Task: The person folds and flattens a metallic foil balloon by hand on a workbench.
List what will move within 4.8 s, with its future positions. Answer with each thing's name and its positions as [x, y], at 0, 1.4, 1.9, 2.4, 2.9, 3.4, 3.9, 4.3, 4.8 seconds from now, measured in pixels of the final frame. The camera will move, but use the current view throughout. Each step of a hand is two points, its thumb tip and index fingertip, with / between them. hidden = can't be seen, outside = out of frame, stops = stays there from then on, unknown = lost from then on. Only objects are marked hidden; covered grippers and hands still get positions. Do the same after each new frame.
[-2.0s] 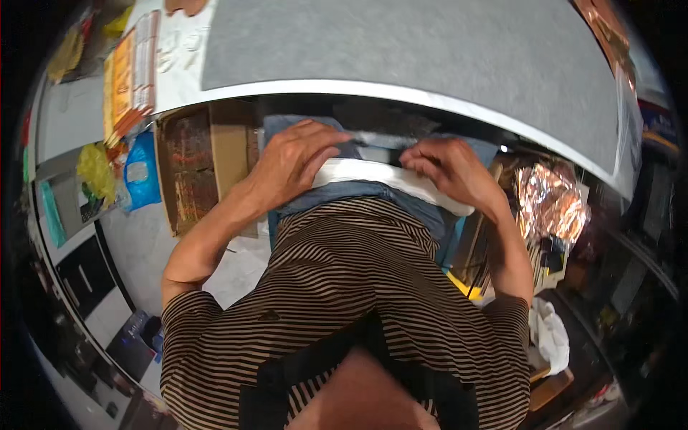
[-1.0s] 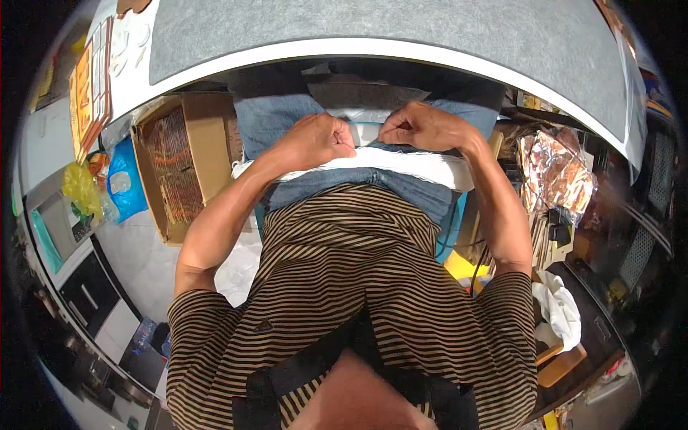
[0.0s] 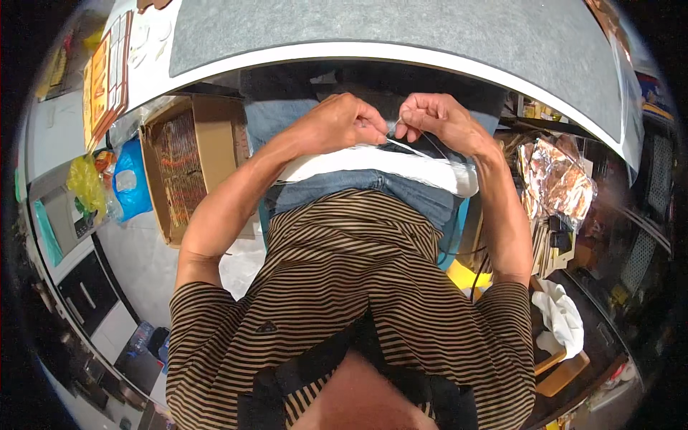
white ribbon strand: [402, 145] [376, 130] [372, 104] [381, 130] [340, 55] [365, 126] [373, 85] [380, 119] [364, 37]
left hand: [381, 143]/[380, 134] [352, 163]/[362, 169] [327, 143]/[381, 123] [368, 164]/[387, 156] [321, 56]/[344, 38] [333, 177]/[383, 138] [339, 99]/[378, 89] [341, 202]/[394, 171] [345, 63]/[371, 47]
right hand: [402, 115]/[401, 124] [386, 119]/[387, 129] [366, 132]/[368, 140] [412, 84]/[407, 103] [372, 145]/[369, 155] [413, 83]/[403, 107] [445, 66]/[412, 91] [450, 36]/[419, 55] [395, 88]/[382, 114]

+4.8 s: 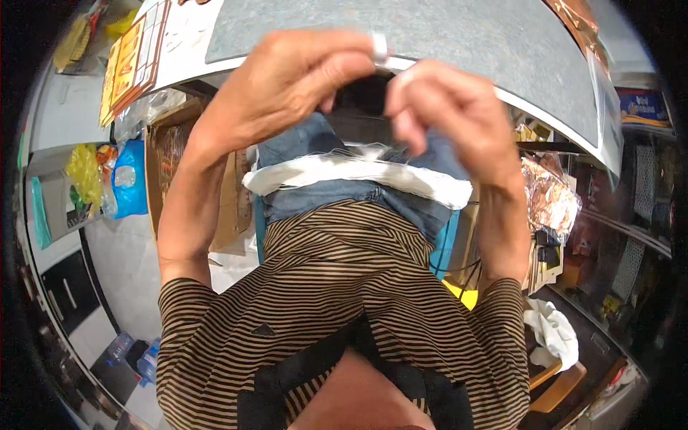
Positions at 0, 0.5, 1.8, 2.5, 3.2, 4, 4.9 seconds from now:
white ribbon strand: [380, 47] [387, 56] [381, 111] [378, 149] [343, 89] [183, 59] hidden
left hand: [364, 65]/[383, 57] [371, 95]/[409, 82] [385, 122]/[377, 128] [372, 158]/[378, 172] [341, 103]/[345, 84] [175, 62]/[177, 55] outside
right hand: [402, 84]/[389, 108] [384, 105]/[375, 118] [407, 96]/[414, 99] [391, 147]/[390, 138] [359, 89]/[362, 86] outside outside

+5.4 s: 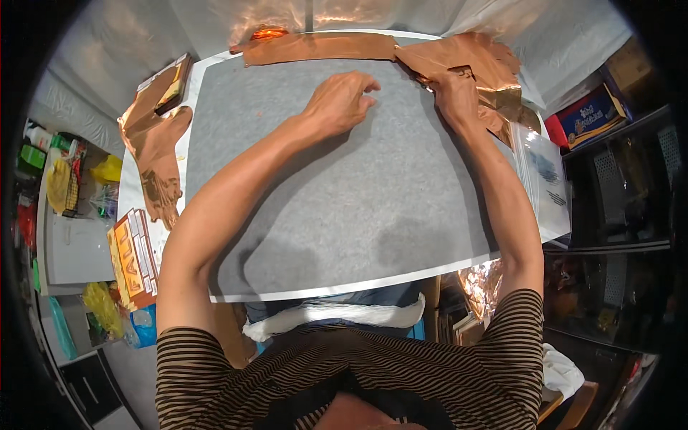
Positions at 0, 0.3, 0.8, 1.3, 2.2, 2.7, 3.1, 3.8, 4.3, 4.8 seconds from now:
copper foil letter A balloon: [478, 70] [479, 69] [483, 70] [480, 70] [609, 106] [631, 103] [417, 142] [312, 190] [314, 186] [319, 187]
left hand: [371, 100]/[373, 90] [406, 65]/[408, 47] [441, 62]/[428, 46] [427, 65]/[409, 53] [420, 63]/[408, 48] [418, 61]/[399, 41] [314, 55]/[353, 94] [239, 136]/[232, 123] [232, 142]/[219, 128] [257, 94]/[251, 78]
right hand: [435, 85]/[435, 80] [434, 82]/[438, 77] [439, 78]/[444, 84] [441, 64]/[442, 79] unknown

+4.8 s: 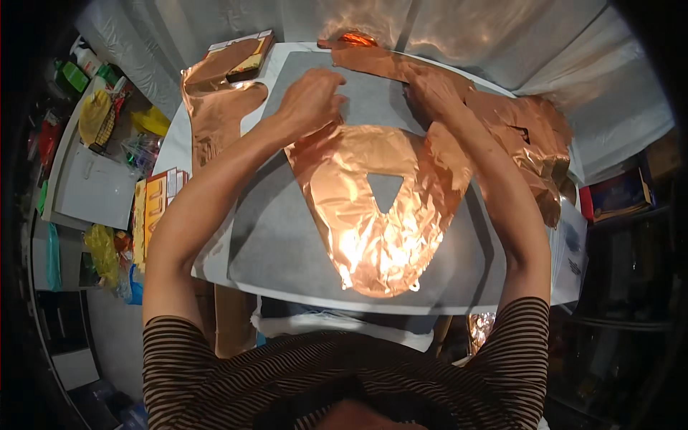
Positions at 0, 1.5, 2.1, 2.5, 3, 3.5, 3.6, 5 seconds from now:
copper foil letter L balloon: [385, 62] [362, 77] [374, 78] [384, 78] [382, 77] [388, 80] [390, 79] [393, 75]
left hand: [340, 97]/[338, 79] [331, 90]/[321, 86] [385, 89]/[379, 84] [388, 86]/[380, 80] [383, 88]/[385, 77] [387, 90]/[383, 82] [387, 90]/[380, 84] [389, 80]/[388, 70]
right hand: [411, 83]/[409, 76] [408, 96]/[409, 94] [409, 93]/[412, 88] [408, 88]/[410, 87] [411, 83]/[410, 79] [417, 83]/[427, 83] [416, 83]/[425, 80] [430, 76]/[432, 68]

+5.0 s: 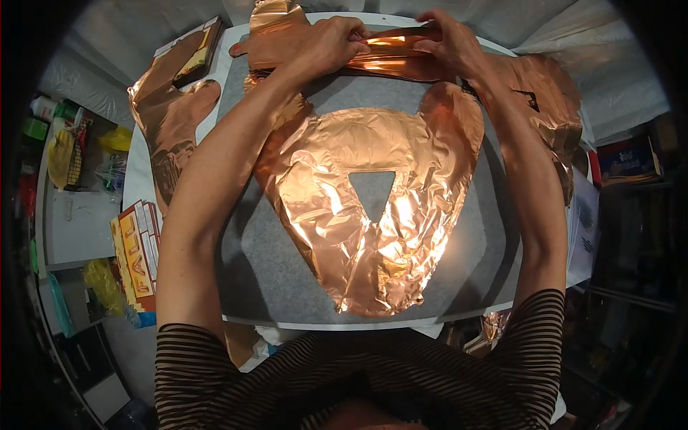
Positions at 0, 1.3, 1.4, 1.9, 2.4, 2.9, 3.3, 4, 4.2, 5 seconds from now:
copper foil letter L balloon: [371, 41] [194, 10] [203, 4] [156, 24] [129, 38] [110, 47] outside [541, 87] [545, 78] [383, 187]
right hand: [416, 38]/[417, 29] [401, 66]/[402, 60] [405, 68]/[405, 62] [346, 58]/[342, 39] [287, 38]/[282, 36] outside unknown

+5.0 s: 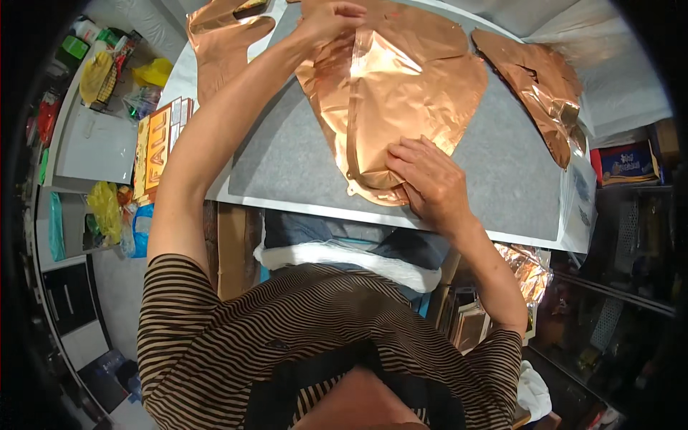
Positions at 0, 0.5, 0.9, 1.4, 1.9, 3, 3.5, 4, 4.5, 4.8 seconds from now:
copper foil letter L balloon: [411, 97] [418, 107] [425, 117] [422, 108] [425, 105] [420, 82] stops
copper foil letter F balloon: [222, 45] [222, 45] [222, 45] [222, 45] [222, 45] [222, 45] [220, 54] [197, 56] [207, 53] [205, 50]
left hand: [368, 28]/[376, 20] [389, 29]/[387, 15] [390, 33]/[391, 24] [388, 27]/[385, 21] [388, 32]/[384, 29] [275, 36]/[276, 36] [214, 68]/[221, 60] [211, 79]/[225, 68] [225, 73]/[227, 69] [226, 64]/[226, 58]
right hand: [404, 175]/[397, 160] [410, 189]/[401, 170] [415, 206]/[405, 179] [396, 227]/[399, 185] [398, 224]/[401, 186] [395, 195]/[395, 158] [225, 113]/[236, 95] [224, 83]/[229, 75] [237, 67]/[247, 68] [235, 63]/[241, 64]

